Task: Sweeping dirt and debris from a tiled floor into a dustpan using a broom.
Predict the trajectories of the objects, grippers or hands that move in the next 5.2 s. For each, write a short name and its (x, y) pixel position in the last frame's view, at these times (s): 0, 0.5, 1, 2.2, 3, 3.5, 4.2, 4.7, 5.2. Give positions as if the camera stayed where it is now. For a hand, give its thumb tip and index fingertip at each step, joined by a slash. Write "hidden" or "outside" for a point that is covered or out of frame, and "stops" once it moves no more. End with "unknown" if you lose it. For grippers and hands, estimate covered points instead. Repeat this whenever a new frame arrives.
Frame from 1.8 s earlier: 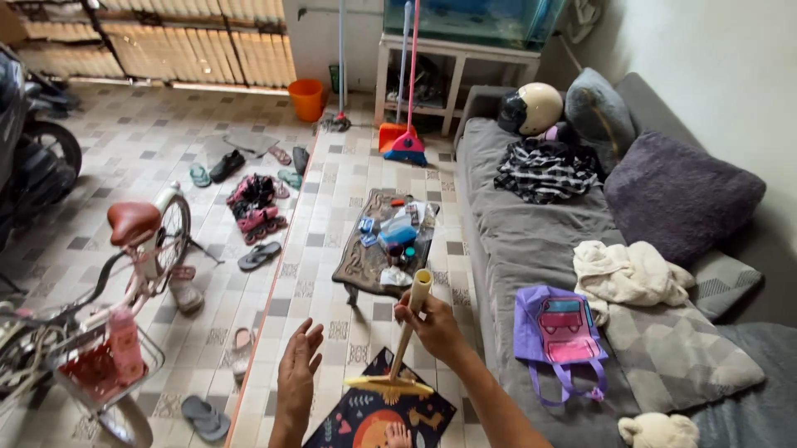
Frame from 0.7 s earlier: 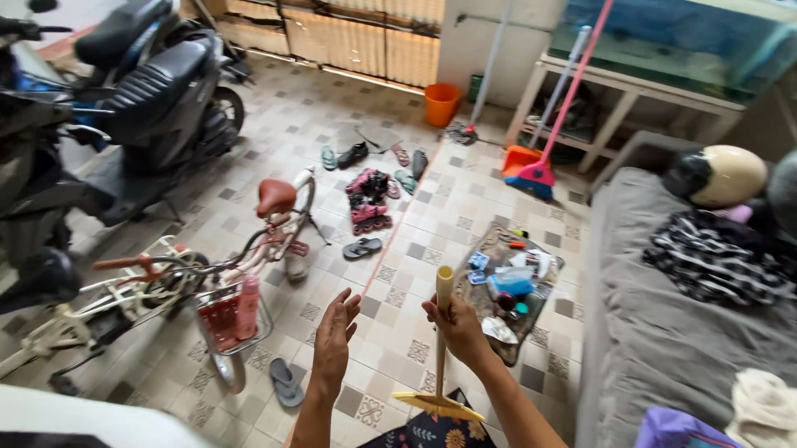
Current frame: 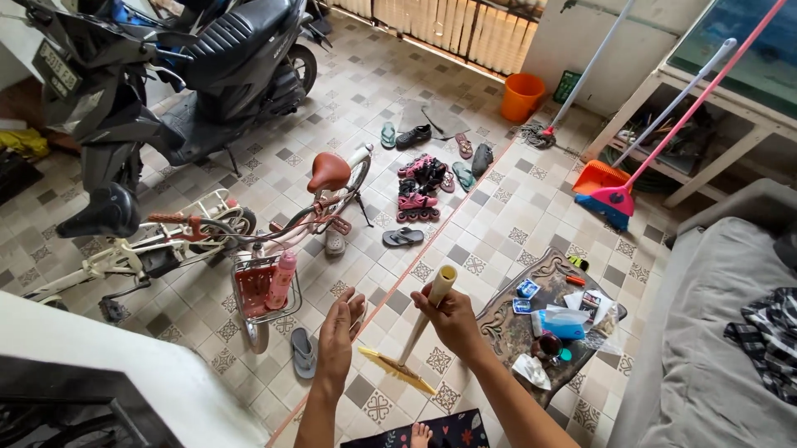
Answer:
yellow broom: (412, 339) (430, 282) (433, 199) (457, 73) (475, 32) (492, 26) outside outside (520, 12)
orange long-handled dustpan: (598, 178) (598, 178) (598, 178) (598, 178) (598, 178) (598, 178) (598, 178) (486, 23) (546, 34)
left hand: (340, 304)/(352, 290) (354, 246)/(365, 239) (365, 152)/(378, 154) (414, 50)/(422, 55) (444, 5)/(450, 10) (467, 0)/(471, 6) outside (474, 23)/(464, 26) (548, 44)/(551, 50)
right hand: (415, 297)/(419, 302) (438, 236)/(440, 243) (452, 159)/(454, 166) (480, 45)/(482, 55) (498, 16)/(497, 21) (511, 13)/(512, 17) outside outside (515, 20)/(514, 17)

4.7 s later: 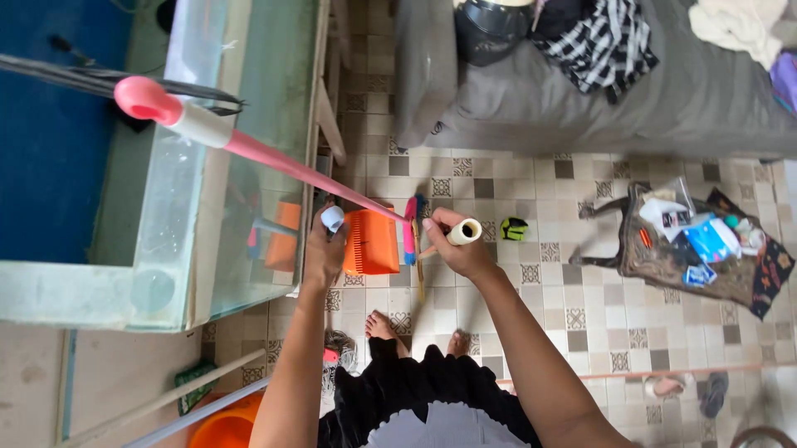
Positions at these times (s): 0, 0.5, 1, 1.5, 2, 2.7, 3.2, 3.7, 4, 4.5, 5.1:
yellow broom: (428, 251) (345, 362) (253, 391) (36, 334) outside outside outside outside outside outside outside
orange long-handled dustpan: (370, 241) (389, 354) (369, 340) (191, 332) (46, 334) outside outside outside outside outside outside
left hand: (345, 224)/(333, 204) (337, 443)/outside outside (83, 443)/outside outside outside outside outside outside outside outside
right hand: (425, 224)/(437, 238) (307, 375)/(324, 359) (231, 437)/(233, 414) outside/(4, 357) outside outside outside outside outside outside outside

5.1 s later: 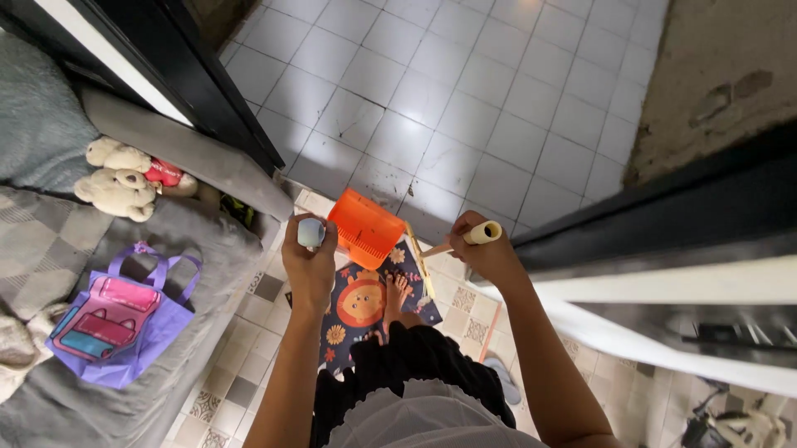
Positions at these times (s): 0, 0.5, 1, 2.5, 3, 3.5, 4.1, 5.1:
yellow broom: (436, 250) (449, 134) (424, 35) outside outside outside outside outside
orange long-handled dustpan: (365, 229) (384, 104) (357, 9) outside outside outside outside outside
left hand: (331, 224)/(322, 223) (353, 100)/(344, 100) outside outside outside outside outside outside
right hand: (446, 237)/(455, 236) (457, 109)/(464, 114) (435, 15)/(439, 17) outside outside outside outside outside

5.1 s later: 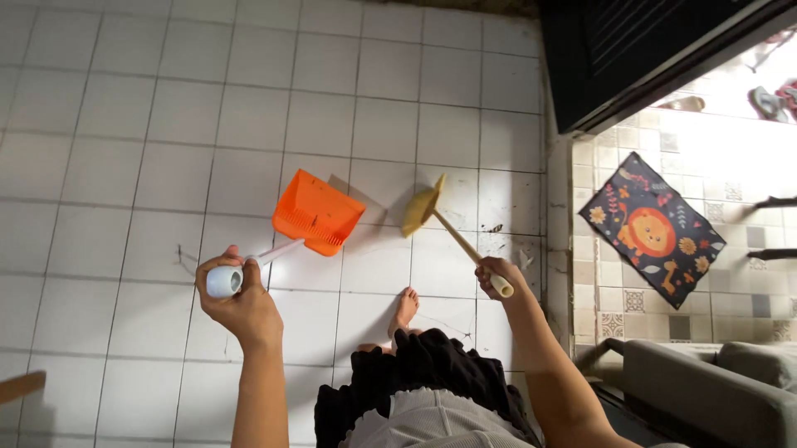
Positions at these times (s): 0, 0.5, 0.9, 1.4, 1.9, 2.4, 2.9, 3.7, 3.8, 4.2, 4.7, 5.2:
yellow broom: (456, 234) (437, 206) (485, 214) (437, 158) (480, 168) (511, 238) (545, 325) (517, 360) (515, 373) (494, 340) (476, 356) (532, 369)
orange long-handled dustpan: (316, 213) (354, 180) (365, 137) (371, 88) (420, 83) (497, 123) (559, 215) (557, 266) (561, 265) (582, 266) (569, 262) (567, 263)
left hand: (253, 263)/(236, 265) (293, 225)/(278, 221) (301, 163)/(291, 153) (311, 105)/(304, 92) (354, 87)/(353, 71) (440, 107)/(443, 93) (511, 179)/(518, 169) (529, 213)/(541, 203) (531, 213)/(542, 201) (538, 213)/(547, 203) (531, 210)/(543, 200) (529, 208)/(540, 198)
right hand: (479, 259)/(481, 265) (458, 233)/(456, 238) (502, 252)/(502, 257) (448, 193)/(441, 197) (482, 215)/(475, 219) (511, 276)/(506, 279) (498, 365)/(492, 362) (480, 383)/(472, 385) (468, 389)/(460, 389) (463, 351)/(457, 349) (448, 362)/(441, 359) (494, 380)/(487, 377)

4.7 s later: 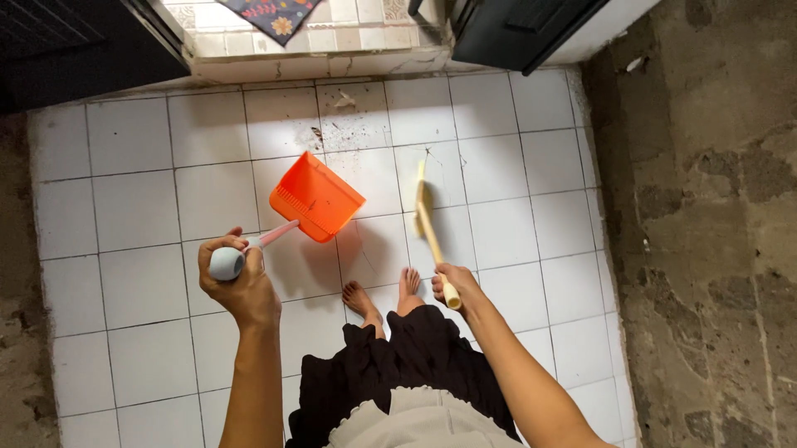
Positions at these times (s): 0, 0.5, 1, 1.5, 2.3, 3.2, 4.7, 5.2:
yellow broom: (430, 234) (438, 179) (429, 169) (498, 154) (479, 121) (364, 152) (373, 221) (359, 226)
orange long-handled dustpan: (315, 198) (316, 199) (355, 154) (392, 98) (348, 101) (261, 190) (233, 244) (230, 288)
left hand: (254, 250)/(238, 247) (253, 252)/(235, 250) (301, 204)/(291, 200) (337, 167)/(324, 160) (299, 166)/(287, 163) (236, 261)/(219, 261) (213, 340)/(193, 356) (209, 428)/outside
right hand: (436, 265)/(434, 271) (451, 221)/(448, 225) (441, 202)/(438, 209) (488, 190)/(489, 194) (486, 168)/(486, 175) (396, 183)/(399, 189) (384, 242)/(386, 245) (402, 249)/(397, 253)

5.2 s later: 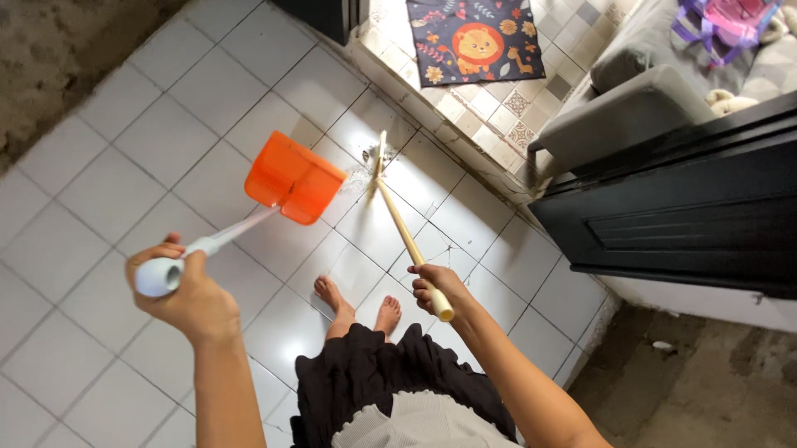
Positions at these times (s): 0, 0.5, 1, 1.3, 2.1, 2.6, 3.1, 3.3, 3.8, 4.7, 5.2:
yellow broom: (401, 227) (347, 294) (389, 228) (338, 254) (353, 173) (360, 141) (327, 63) (369, 78) (404, 136) (421, 156) (475, 197)
orange long-handled dustpan: (294, 178) (245, 198) (235, 222) (218, 188) (228, 156) (241, 127) (272, 57) (286, 46) (313, 41) (329, 71) (342, 70)
left hand: (197, 254)/(171, 257) (151, 316)/(115, 325) (134, 335)/(96, 347) (112, 318)/(69, 328) (134, 247)/(103, 251) (171, 187)/(150, 184) (216, 125)/(202, 119) (225, 106)/(212, 97) (250, 61)/(238, 50) (264, 69)/(253, 60) (272, 70)/(261, 56)
right hand: (417, 269)/(411, 269) (391, 299)/(388, 308) (418, 262)/(417, 265) (389, 274)/(380, 279) (388, 201)/(382, 207) (392, 165)/(386, 171) (349, 93)/(348, 99) (397, 108)/(398, 112) (428, 180)/(427, 187) (428, 193)/(418, 191) (454, 230)/(451, 232)

